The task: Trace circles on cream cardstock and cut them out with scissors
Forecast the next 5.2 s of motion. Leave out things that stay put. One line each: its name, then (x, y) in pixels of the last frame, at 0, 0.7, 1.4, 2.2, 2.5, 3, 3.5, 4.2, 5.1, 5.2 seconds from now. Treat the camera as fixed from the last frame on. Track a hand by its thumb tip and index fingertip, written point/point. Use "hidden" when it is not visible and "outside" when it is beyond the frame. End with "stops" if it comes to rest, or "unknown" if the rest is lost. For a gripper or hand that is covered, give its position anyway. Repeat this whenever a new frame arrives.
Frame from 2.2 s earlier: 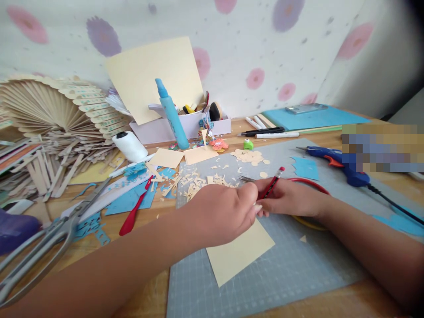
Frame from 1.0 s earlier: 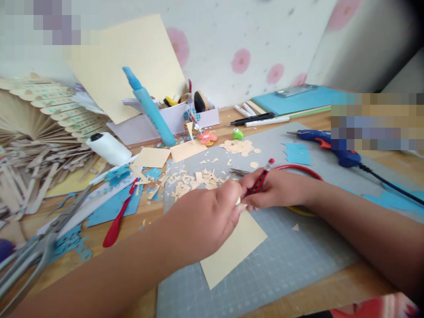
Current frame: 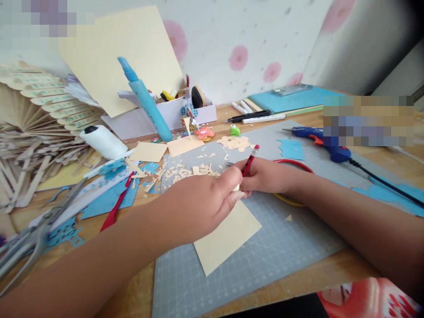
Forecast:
red pencil with eraser: (248, 166) (253, 154) (250, 273) (250, 285) (252, 280) (272, 223) (290, 172) (276, 188) (222, 206) (222, 206)
white cylindrical tube: (236, 188) (237, 191) (240, 191) hidden hidden hidden (209, 198) (194, 243) (201, 244) hidden
left hand: (238, 194)/(231, 193) (239, 196)/(233, 193) (236, 193)/(233, 188) (234, 196)/(235, 189) (233, 196)/(236, 189) (235, 197)/(236, 189) (205, 209)/(205, 204) (187, 245)/(192, 240) (193, 249)/(198, 242) (193, 250)/(198, 243)
right hand: (234, 190)/(235, 191) (237, 170)/(241, 175) (230, 232)/(239, 243) (227, 242)/(239, 251) (228, 237)/(240, 248) unknown

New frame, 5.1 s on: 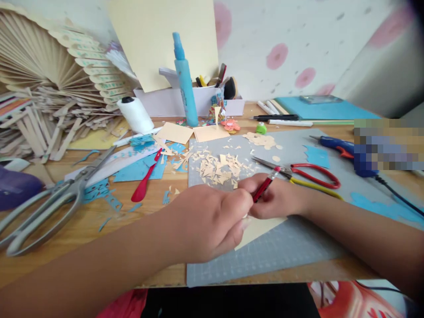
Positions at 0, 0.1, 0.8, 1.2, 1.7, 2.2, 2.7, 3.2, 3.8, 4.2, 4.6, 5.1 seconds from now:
red pencil with eraser: (261, 190) (262, 189) (252, 181) (249, 181) (243, 182) (259, 255) (241, 282) (225, 306) hidden hidden hidden (279, 181)
white cylindrical tube: (245, 216) hidden hidden hidden hidden hidden hidden hidden hidden hidden hidden (227, 204)
left hand: (240, 219)/(240, 215) (240, 220)/(239, 216) (243, 224)/(240, 215) (243, 226)/(241, 215) (243, 226)/(239, 214) (243, 222)/(238, 215) (242, 226)/(245, 216) (240, 222)/(240, 218) (242, 221)/(251, 211) (244, 221)/(247, 216) (244, 220)/(247, 211) (230, 197)/(228, 198)
right hand: (245, 213)/(256, 209) (245, 214)/(257, 210) (236, 204)/(242, 206) (231, 202)/(236, 206) (228, 205)/(234, 209) (255, 262)/(282, 272) (228, 267)/(229, 278) (227, 262)/(221, 274) (235, 263)/(230, 278) (239, 266)/(236, 284) (242, 256)/(241, 273) (264, 181)/(258, 180)

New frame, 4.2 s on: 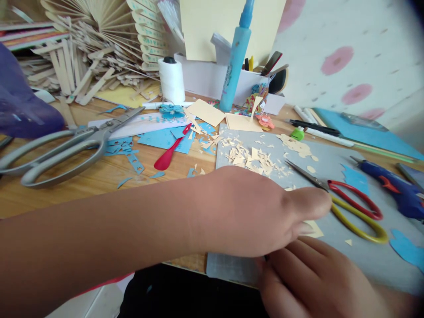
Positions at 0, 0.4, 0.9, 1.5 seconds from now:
red pencil with eraser: hidden hidden (373, 187) (306, 199)
white cylindrical tube: hidden hidden (292, 197) (233, 174)
left hand: (305, 222)/(298, 218) (305, 221)/(299, 212) (304, 189)/(293, 190) (250, 149)/(248, 158)
right hand: (273, 269)/(266, 289) (276, 260)/(271, 278) (341, 183)/(330, 180) (269, 209)/(281, 214)

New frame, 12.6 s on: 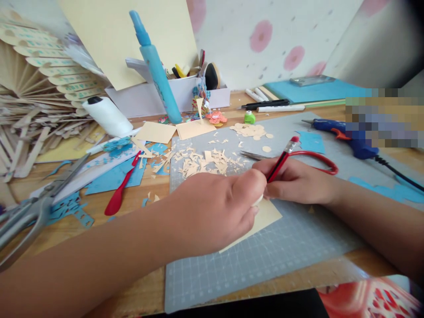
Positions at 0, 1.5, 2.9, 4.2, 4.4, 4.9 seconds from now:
red pencil with eraser: (277, 168) (279, 178) (249, 157) (267, 294) (266, 294) (289, 304)
left hand: (248, 205)/(250, 194) (247, 205)/(248, 192) (249, 205)/(248, 186) (248, 205)/(251, 184) (248, 205)/(254, 184) (250, 206)/(255, 184)
right hand: (258, 192)/(260, 194) (260, 200)/(260, 205) (248, 190)/(245, 198) (256, 244)/(246, 249) (255, 245)/(249, 254) (263, 253)/(261, 267)

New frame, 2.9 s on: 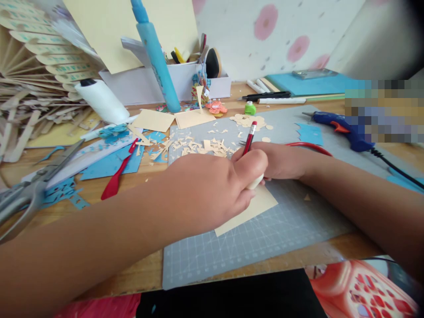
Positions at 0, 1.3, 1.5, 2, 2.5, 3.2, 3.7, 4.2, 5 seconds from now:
red pencil with eraser: (248, 144) (261, 272) (261, 271) (283, 279) (346, 190) (311, 124) (312, 128) (297, 165) (285, 141)
white cylindrical tube: (255, 182) (257, 182) (258, 181) (258, 182) (250, 176) (272, 170) (270, 177) stops
left hand: (247, 189)/(247, 172) (246, 189)/(250, 170) (246, 189)/(252, 170) (248, 189)/(253, 169) (244, 183)/(245, 163) (265, 175)/(261, 166) (259, 180)/(260, 172) (262, 181)/(263, 169) (265, 184)/(260, 168)
right hand: (246, 176)/(243, 185) (252, 226)/(242, 232) (251, 226)/(245, 237) (259, 234)/(256, 248) (310, 186)/(305, 191) (290, 134)/(289, 135) (287, 140)/(286, 142) (273, 182)/(267, 186) (257, 170)/(263, 173)

